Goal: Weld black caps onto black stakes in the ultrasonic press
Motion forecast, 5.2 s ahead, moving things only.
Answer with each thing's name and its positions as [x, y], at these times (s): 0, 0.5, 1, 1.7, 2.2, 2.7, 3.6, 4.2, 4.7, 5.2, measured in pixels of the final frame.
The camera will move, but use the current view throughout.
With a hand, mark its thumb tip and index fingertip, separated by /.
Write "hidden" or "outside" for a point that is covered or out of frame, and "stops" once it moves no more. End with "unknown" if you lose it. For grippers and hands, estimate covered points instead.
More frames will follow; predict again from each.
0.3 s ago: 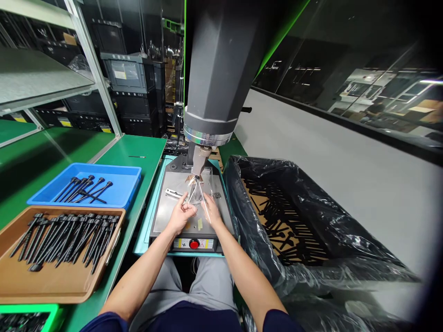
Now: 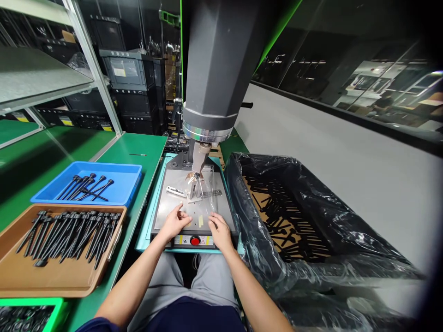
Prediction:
black stake with cap: [197, 177] [197, 177] [197, 177] [197, 177] [197, 177] [197, 177] [206, 188] [206, 234] [192, 227] [187, 227]
left hand: [191, 217]/[184, 203] [161, 242]/[151, 229] [161, 239]/[153, 228] [171, 226]/[167, 215] [200, 202]/[197, 199] [206, 200]/[203, 194] [198, 196]/[187, 182] [182, 230]/[178, 218] [190, 237]/[189, 237] [187, 237]/[187, 235]
right hand: [211, 221]/[208, 218] [227, 242]/[235, 229] [228, 243]/[236, 230] [227, 243]/[236, 230] [216, 239]/[214, 234] [190, 198]/[189, 193] [204, 186]/[203, 184] [200, 238]/[204, 228] [187, 234]/[192, 220] [185, 232]/[189, 217]

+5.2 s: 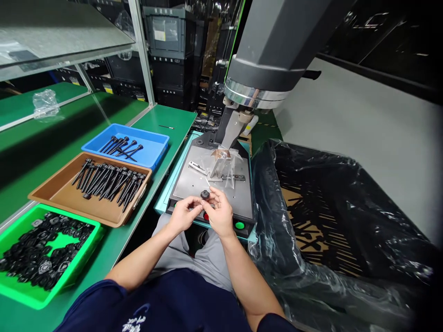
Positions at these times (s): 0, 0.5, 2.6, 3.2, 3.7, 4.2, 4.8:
black stake with cap: [205, 196] [166, 197] hidden hidden hidden hidden hidden
black stake: hidden hidden hidden hidden [294, 210] [310, 208] [215, 203]
round black cap: hidden hidden hidden hidden hidden [191, 170] [216, 196]
left hand: [203, 206]/[204, 204] [170, 207]/[170, 205] [67, 253]/[71, 252] unknown

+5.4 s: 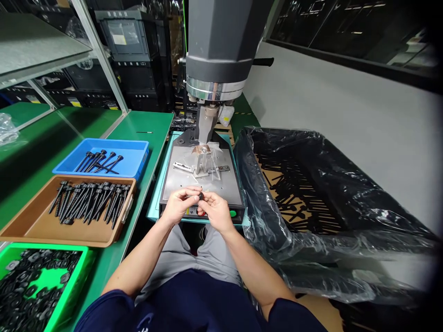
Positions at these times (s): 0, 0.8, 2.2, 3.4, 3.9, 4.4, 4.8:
clear plastic film: [206, 161] [207, 162] [198, 164] [196, 164] [195, 161] [200, 161] [200, 161]
black stake: [201, 200] [208, 214] [205, 152] stops
round black cap: [201, 195] [204, 201] [206, 147] [204, 149] stops
left hand: [198, 198]/[198, 196] [196, 170]/[191, 165] [194, 168]/[182, 154] [188, 169]/[178, 156] [188, 168]/[178, 157] [189, 171]/[184, 164] [179, 183]/[173, 176]
right hand: [198, 201]/[199, 197] [204, 201]/[202, 200] [204, 151]/[203, 146] [211, 147]/[206, 147] [210, 151]/[205, 155] [215, 178]/[212, 174] [231, 195]/[228, 192]

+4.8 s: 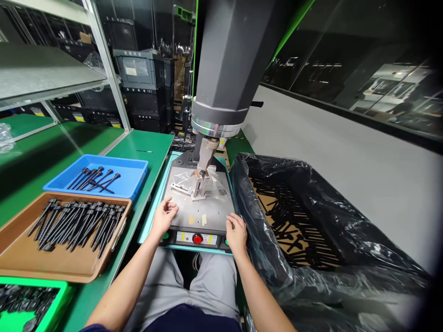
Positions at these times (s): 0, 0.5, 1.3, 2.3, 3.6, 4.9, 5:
black stake: [202, 175] [202, 175] [202, 175] [202, 175] [206, 175] [193, 226] [193, 226]
round black cap: [203, 172] [203, 172] [203, 172] [203, 172] [205, 173] [193, 224] [192, 225]
left hand: [177, 206]/[171, 197] [163, 230]/[156, 217] [163, 232]/[156, 218] [192, 200]/[191, 195] [196, 195]/[189, 177] [191, 236]/[190, 226] [191, 235]/[191, 230]
right hand: [228, 220]/[225, 217] [230, 242]/[240, 229] [230, 242]/[241, 230] [233, 240]/[236, 229] [201, 173]/[201, 170] [187, 230]/[191, 220] [187, 230]/[191, 220]

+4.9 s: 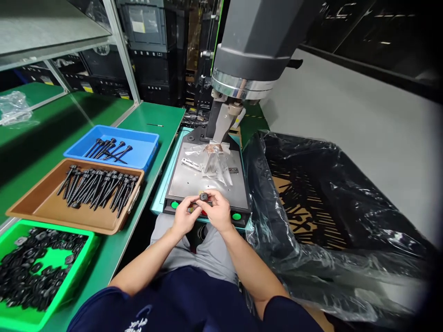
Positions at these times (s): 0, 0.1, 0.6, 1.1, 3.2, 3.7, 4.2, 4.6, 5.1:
black stake: [204, 198] [203, 199] [125, 211] [80, 193] hidden hidden hidden hidden hidden
black stake: hidden hidden hidden hidden hidden hidden [311, 185] [290, 208] [204, 217]
round black cap: hidden hidden hidden hidden hidden hidden [138, 235] [183, 215] [203, 212]
left hand: [201, 207]/[200, 199] [201, 206]/[201, 202] [139, 212]/[139, 207] [87, 193]/[84, 190] [68, 242]/[66, 241] [61, 251]/[62, 252] [137, 238]/[130, 242] [186, 220]/[180, 218] [201, 216]/[198, 213]
right hand: [197, 201]/[202, 193] [197, 201]/[202, 193] [200, 203]/[206, 189] [202, 212]/[204, 201] [268, 195]/[279, 198] unknown

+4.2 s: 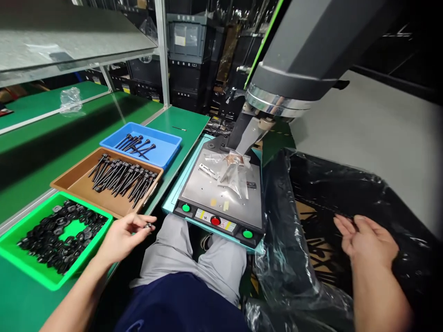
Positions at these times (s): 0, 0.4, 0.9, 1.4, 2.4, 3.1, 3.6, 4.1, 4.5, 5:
clear plastic film: [233, 172] [233, 172] [233, 172] [233, 172] [230, 173] [231, 170] [228, 178] [225, 174] stops
black stake: [345, 219] [315, 238] [216, 225] [217, 226] [224, 236] [213, 193] [241, 170] [242, 164] [238, 160] [235, 160]
round black cap: [152, 227] [196, 218] [216, 219] [217, 219] [227, 221] [221, 177] [242, 167] [243, 162] [239, 158] [237, 157]
left hand: [150, 229]/[143, 231] [198, 223]/[192, 220] [214, 223]/[211, 220] [214, 222]/[219, 220] [215, 174]/[210, 163] [219, 174]/[216, 158] [220, 178]/[211, 158] [216, 174]/[207, 156] [214, 172]/[207, 154] [213, 171]/[206, 154]
right hand: [358, 210]/[365, 221] [312, 232]/[320, 230] [215, 226]/[215, 214] [216, 225]/[218, 216] [228, 222]/[226, 216] [218, 180]/[219, 174] [239, 168]/[245, 161] [241, 164]/[242, 157] [235, 158]/[237, 153] [239, 157]/[236, 155]

